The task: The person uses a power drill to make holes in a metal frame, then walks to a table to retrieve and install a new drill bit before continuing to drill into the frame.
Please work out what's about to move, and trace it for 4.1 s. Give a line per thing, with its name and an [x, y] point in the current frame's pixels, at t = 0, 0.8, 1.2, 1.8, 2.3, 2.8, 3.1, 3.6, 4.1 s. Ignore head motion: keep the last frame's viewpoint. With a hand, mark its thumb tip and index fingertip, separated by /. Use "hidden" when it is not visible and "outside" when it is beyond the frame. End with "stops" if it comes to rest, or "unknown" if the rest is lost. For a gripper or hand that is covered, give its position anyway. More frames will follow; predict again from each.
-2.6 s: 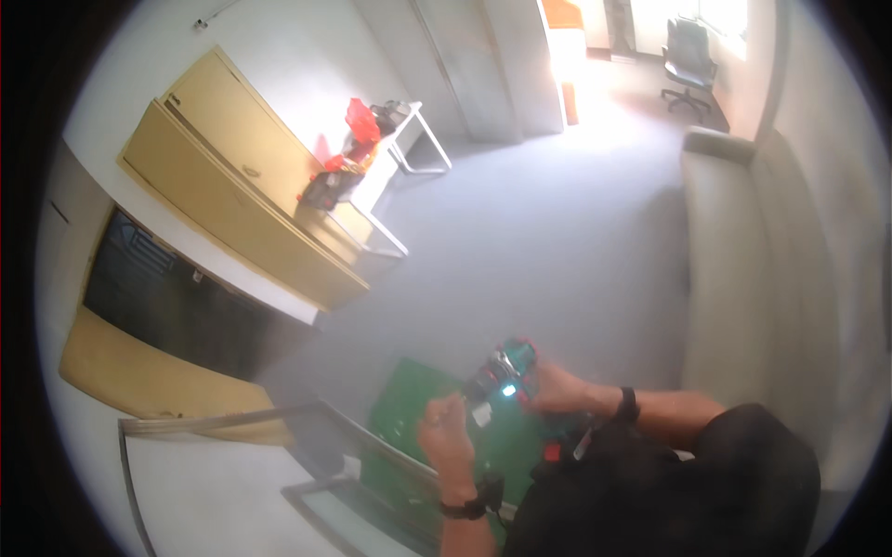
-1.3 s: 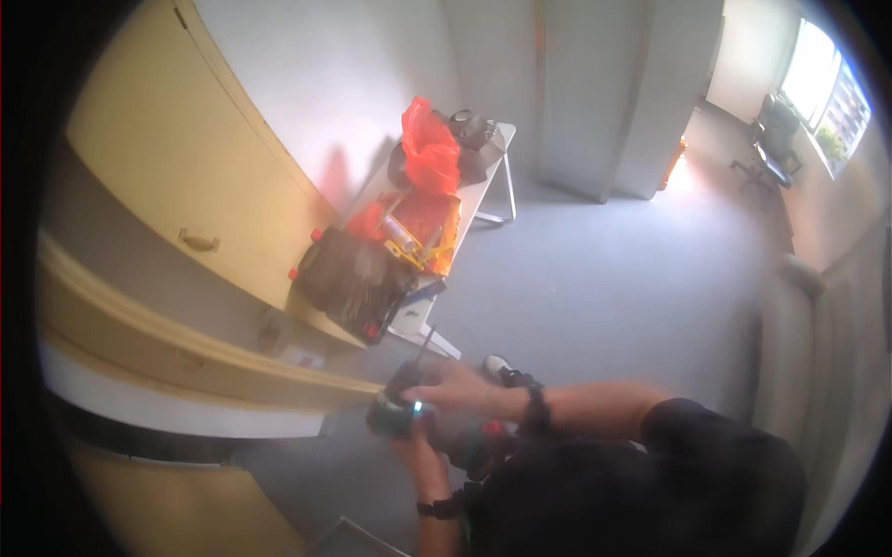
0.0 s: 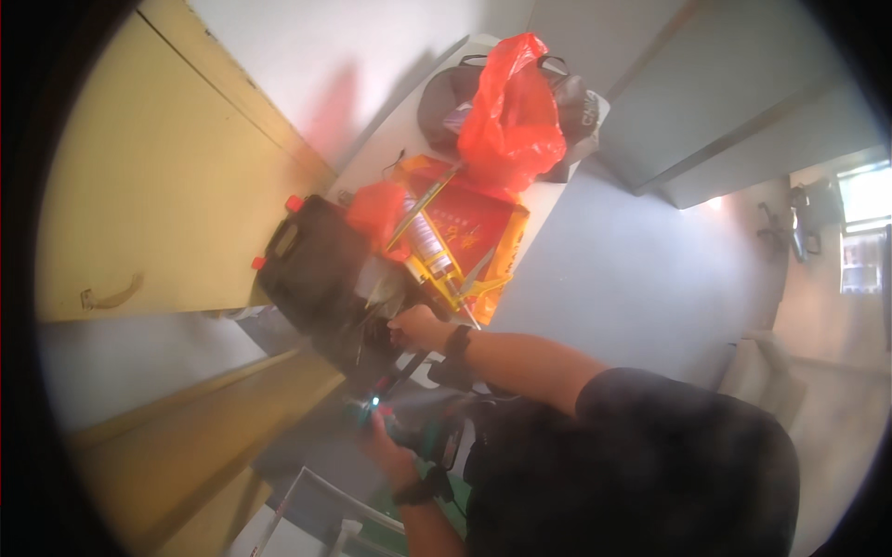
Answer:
teal and red cordless drill: [383, 415] [394, 482] [400, 508] outside outside outside outside outside outside
short metal driver bit: hidden hidden [376, 466] outside outside outside hidden hidden hidden
left hand: [377, 413]/[361, 408] [388, 480]/[381, 474] [395, 511]/[376, 500] outside outside outside outside outside outside
right hand: [388, 323]/[389, 328] [373, 341]/[373, 337] [374, 467]/[370, 465] outside outside outside outside outside outside

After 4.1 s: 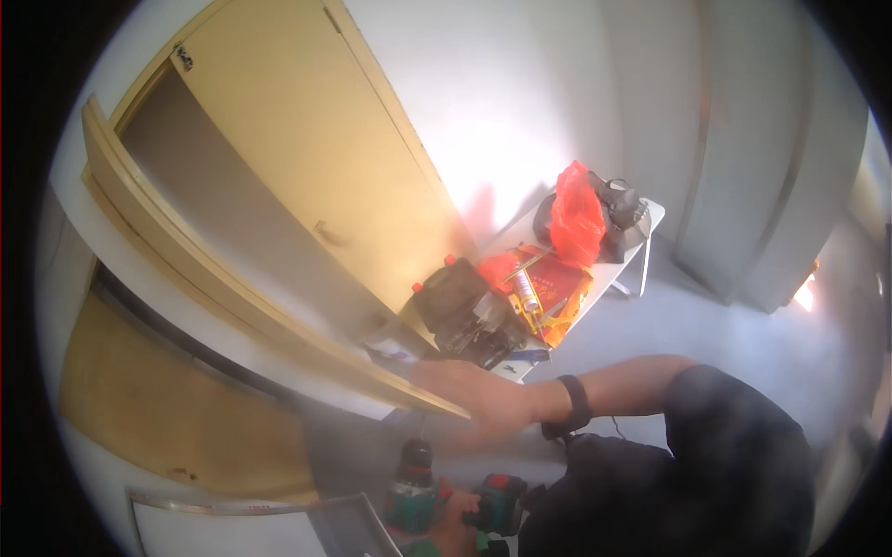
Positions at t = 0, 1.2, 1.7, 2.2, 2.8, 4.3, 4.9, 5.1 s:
teal and red cordless drill: [425, 501] [491, 476] [526, 499] outside outside hidden hidden hidden
short metal driver bit: hidden hidden [504, 467] [491, 530] outside hidden hidden hidden
left hand: [454, 494]/[442, 477] [507, 471]/[486, 466] [540, 498]/[518, 505] [557, 547]/[551, 550] outside unknown
right hand: [454, 434]/[416, 395] [532, 327]/[522, 322] [561, 301]/[564, 301] [500, 326]/[498, 327] outside unknown

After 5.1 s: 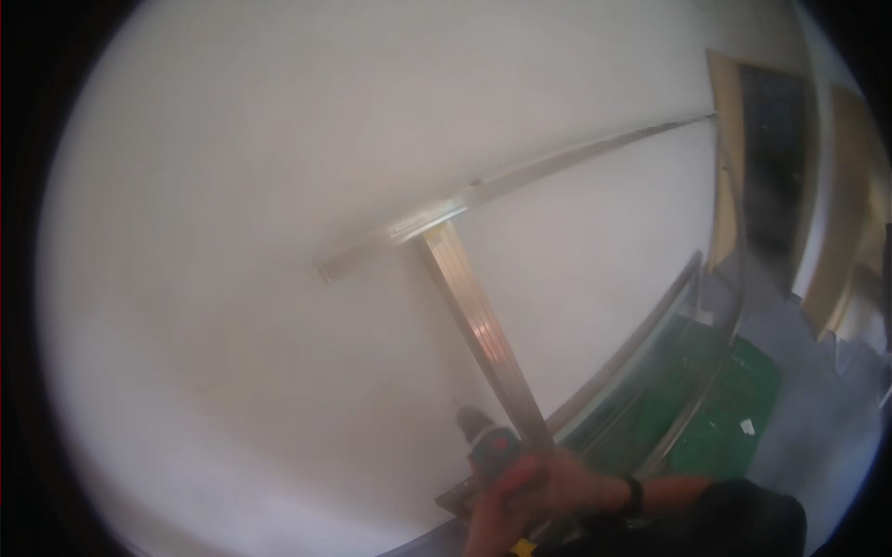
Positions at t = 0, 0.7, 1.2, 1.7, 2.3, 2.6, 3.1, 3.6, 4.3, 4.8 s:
teal and red cordless drill: [499, 454] [633, 496] outside outside [643, 515] [625, 439] [603, 353] [627, 197] [578, 203] [547, 190]
short metal driver bit: [456, 402] hidden hidden [666, 484] [721, 427] hidden hidden hidden hidden hidden
large aluminium window frame: [585, 299] [585, 299] [619, 315] [640, 344] [625, 339] [622, 331] [634, 331] [658, 324] [707, 289] [705, 296]
left hand: [532, 493]/[495, 459] [400, 280]/[395, 259] [484, 300]/[469, 261] [491, 347]/[499, 290] [518, 369]/[529, 289] [482, 326]/[513, 285] [471, 339]/[489, 293] [472, 286]/[526, 257] [461, 283]/[526, 259] [433, 274]/[519, 226]
right hand: [515, 510]/[507, 477] [616, 513]/[624, 490] outside/[610, 545] outside/[621, 546] [631, 507]/[646, 487] [619, 422]/[622, 418] [587, 365]/[602, 349] [603, 249]/[616, 232] [586, 238]/[585, 243] [545, 220]/[557, 227]

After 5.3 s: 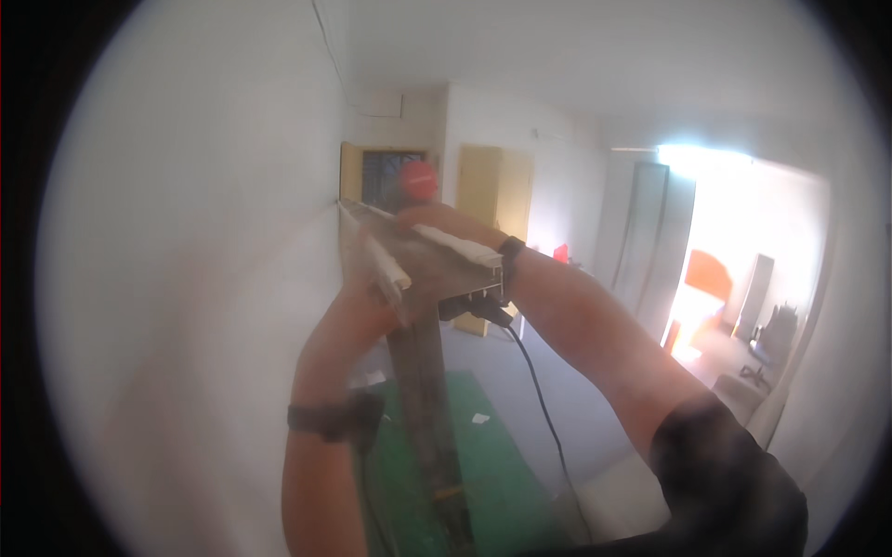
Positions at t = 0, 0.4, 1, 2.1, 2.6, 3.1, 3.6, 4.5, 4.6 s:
teal and red cordless drill: [415, 188] [410, 195] [402, 183] [404, 183] [409, 180] [392, 192] [441, 195] [425, 185] [419, 188]
large aluminium window frame: [418, 334] [418, 343] [413, 353] [407, 368] [412, 372] [415, 383] [459, 370] [441, 361] [434, 361]
left hand: [414, 305]/[376, 224] [356, 240]/[375, 243] [359, 238]/[370, 237] [356, 236]/[380, 241] [360, 234]/[380, 238] [336, 333]/[349, 300] [443, 352]/[399, 311] [429, 310]/[375, 272] [427, 308]/[374, 270]
right hand: [397, 221]/[399, 233] [395, 241]/[394, 242] [391, 240]/[387, 237] [390, 221]/[389, 233] [399, 227]/[399, 233] [395, 232]/[390, 243] [450, 242]/[434, 251] [428, 236]/[413, 237] [427, 240]/[411, 241]

